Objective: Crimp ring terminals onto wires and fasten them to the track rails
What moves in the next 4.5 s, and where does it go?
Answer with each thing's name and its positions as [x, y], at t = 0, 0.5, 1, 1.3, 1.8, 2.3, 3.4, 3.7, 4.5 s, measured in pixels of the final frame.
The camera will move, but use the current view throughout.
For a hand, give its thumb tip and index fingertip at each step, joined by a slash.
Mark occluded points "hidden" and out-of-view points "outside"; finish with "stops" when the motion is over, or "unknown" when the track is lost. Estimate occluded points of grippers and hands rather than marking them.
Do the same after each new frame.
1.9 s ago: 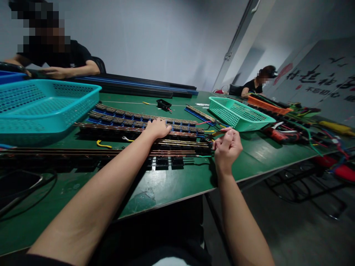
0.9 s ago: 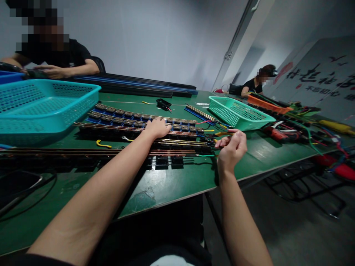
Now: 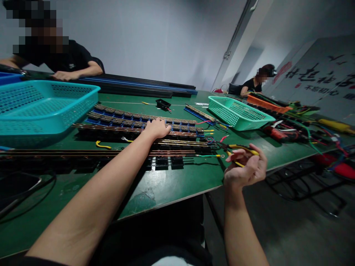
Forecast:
yellow and black pliers: [232, 151] [225, 142] [217, 149] [211, 149] [220, 145] [227, 145] [219, 162] [216, 164] [215, 164]
right hand: [257, 156]/[251, 146] [240, 138]/[232, 133] [216, 151]/[212, 150] [206, 157]/[203, 155] [224, 144]/[219, 143] [247, 140]/[237, 139] [232, 164]/[236, 150] [218, 170]/[219, 160] [218, 172]/[219, 166]

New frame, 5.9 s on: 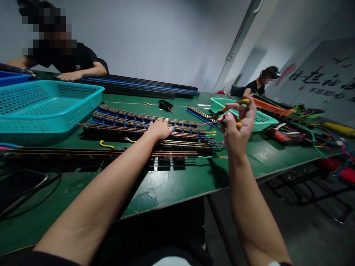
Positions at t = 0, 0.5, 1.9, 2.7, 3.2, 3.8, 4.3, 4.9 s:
yellow and black pliers: [226, 114] [214, 119] [210, 122] [203, 127] [197, 131] [198, 131] [199, 129] [204, 127]
red wire with ring terminal: [206, 123] [205, 124] [205, 122] [203, 120] stops
right hand: [227, 115]/[243, 97] [212, 117]/[219, 108] [209, 119]/[211, 115] [199, 126]/[199, 125] [192, 134]/[191, 131] [194, 136]/[192, 134] [195, 136]/[191, 133] [201, 128]/[201, 126]

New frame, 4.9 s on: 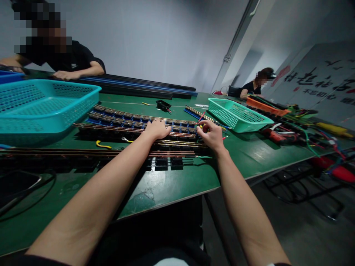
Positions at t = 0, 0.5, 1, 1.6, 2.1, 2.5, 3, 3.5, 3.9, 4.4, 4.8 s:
yellow and black pliers: [201, 126] [204, 123] [210, 124] [216, 122] [219, 124] [218, 125] [213, 126] [220, 126] [220, 126] [215, 127] [210, 128]
right hand: [198, 128]/[198, 126] [204, 121]/[204, 121] [215, 116]/[212, 116] [220, 119]/[222, 111] [231, 116]/[228, 114] [220, 116]/[226, 114] [216, 118]/[214, 120] [235, 115]/[230, 117] [236, 115]/[230, 116] [222, 116]/[221, 118] [206, 124]/[208, 129]

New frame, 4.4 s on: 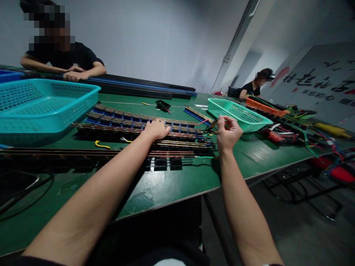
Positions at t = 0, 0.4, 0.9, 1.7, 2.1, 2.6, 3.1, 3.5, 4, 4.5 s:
yellow and black pliers: [215, 127] [209, 128] [199, 135] [213, 129] [217, 129] [219, 130] [219, 137] [221, 138] [217, 137] [205, 141]
right hand: [221, 116]/[221, 118] [206, 124]/[207, 129] [191, 136]/[193, 139] [218, 120]/[218, 119] [230, 118]/[223, 122] [234, 118]/[228, 119] [237, 131]/[230, 130] [244, 134]/[235, 133] [231, 130]/[223, 133] [204, 141]/[202, 142]

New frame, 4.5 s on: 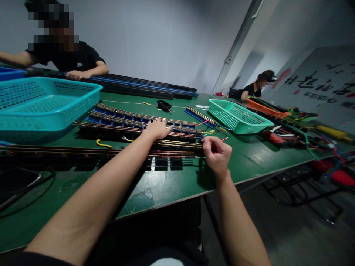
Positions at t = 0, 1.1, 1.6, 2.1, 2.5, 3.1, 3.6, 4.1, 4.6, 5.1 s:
yellow and black pliers: [206, 142] [198, 146] [213, 140] [219, 142] [220, 141] [231, 153] [227, 148] [214, 153] [213, 154] [228, 153]
right hand: [205, 141]/[203, 142] [189, 151]/[188, 152] [226, 135]/[216, 137] [243, 135]/[233, 138] [242, 135]/[233, 137] [257, 152]/[247, 150] [236, 139]/[232, 146] [205, 158]/[207, 162] [207, 161]/[206, 162] [250, 148]/[240, 151]

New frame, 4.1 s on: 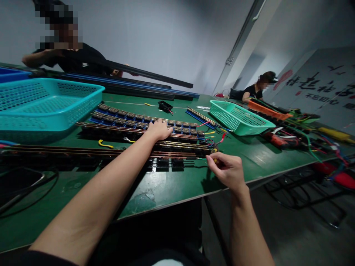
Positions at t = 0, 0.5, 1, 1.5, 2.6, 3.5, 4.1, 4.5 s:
yellow and black pliers: [216, 154] [215, 155] [230, 154] [231, 155] [227, 172] [206, 174] [215, 170] [219, 171]
green wire with ring terminal: [202, 158] [202, 158] [202, 158] [202, 158] [211, 160] [212, 151] [211, 157] [211, 160]
right hand: [207, 159]/[208, 163] [208, 162]/[207, 163] [252, 149]/[242, 152] [259, 153]/[247, 154] [261, 174]/[250, 170] [198, 193]/[196, 192] [232, 175]/[223, 174] [250, 174]/[239, 172]

